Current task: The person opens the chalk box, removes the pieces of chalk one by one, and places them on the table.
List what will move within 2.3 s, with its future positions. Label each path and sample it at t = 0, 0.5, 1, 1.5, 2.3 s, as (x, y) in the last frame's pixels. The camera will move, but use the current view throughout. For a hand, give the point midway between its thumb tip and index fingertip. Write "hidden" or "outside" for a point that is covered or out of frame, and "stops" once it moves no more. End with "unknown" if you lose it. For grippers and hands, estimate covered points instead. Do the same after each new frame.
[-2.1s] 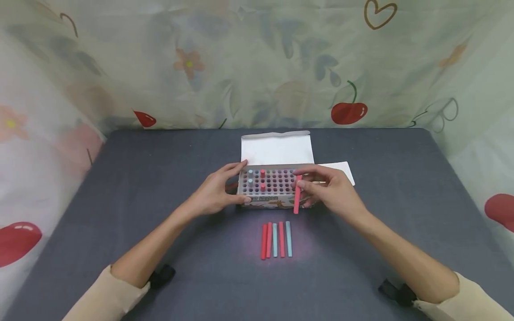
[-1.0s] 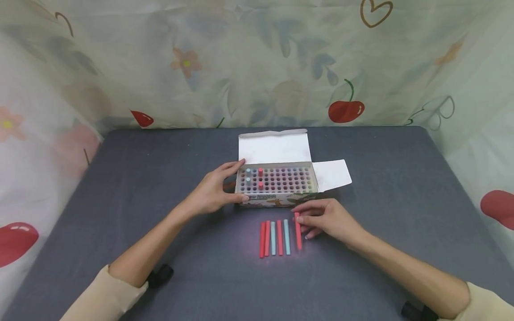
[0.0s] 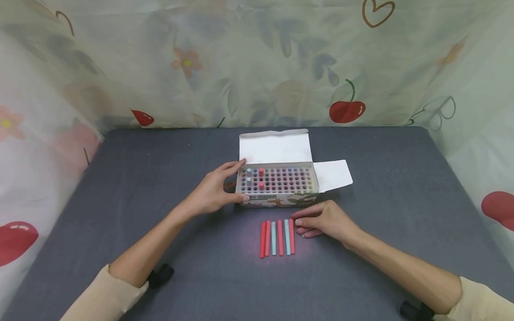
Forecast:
right hand: (294, 218) (290, 213) (289, 197) (280, 182) (266, 171)

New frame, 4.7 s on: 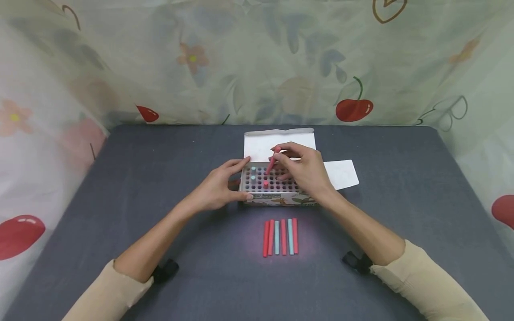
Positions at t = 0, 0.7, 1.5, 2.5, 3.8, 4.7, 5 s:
pink chalk stick: (273, 160) (288, 173) (301, 193) (305, 225) (300, 236) stops
right hand: (272, 155) (284, 161) (297, 180) (299, 210) (302, 216) (291, 200) (286, 189)

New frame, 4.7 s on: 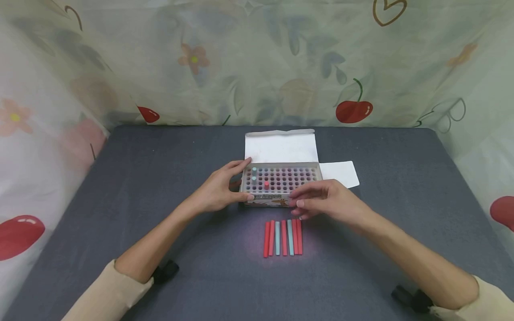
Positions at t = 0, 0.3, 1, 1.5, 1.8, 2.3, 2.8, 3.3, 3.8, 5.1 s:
pink chalk stick: (267, 185) (267, 185) (267, 185) (267, 185) (267, 185) (266, 185) (268, 180) (271, 176) (278, 173) (308, 190)
right hand: (292, 200) (287, 190) (271, 178) (267, 180) (266, 185) (265, 186) (267, 181) (271, 172) (275, 162) (301, 177)

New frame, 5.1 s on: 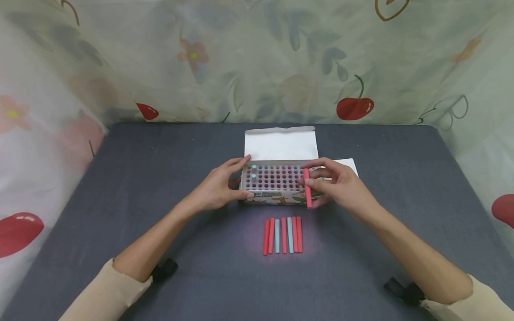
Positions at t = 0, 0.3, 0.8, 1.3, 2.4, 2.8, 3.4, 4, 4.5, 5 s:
pink chalk stick: (308, 188) (311, 198) (317, 213) (315, 224) (304, 234) stops
right hand: (301, 175) (304, 185) (309, 200) (308, 211) (306, 219) (305, 218) (296, 200) (281, 182) (268, 173) (259, 168)

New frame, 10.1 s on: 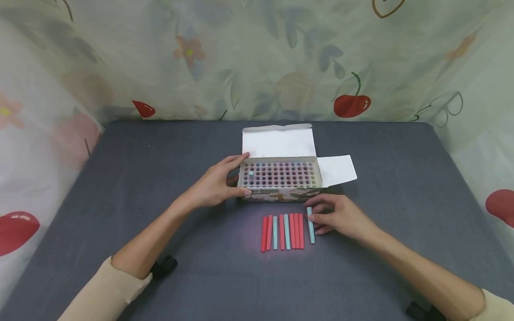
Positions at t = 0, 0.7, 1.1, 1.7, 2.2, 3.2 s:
right hand: (305, 211) (307, 214) (306, 214) (295, 203) (283, 187) (259, 170)

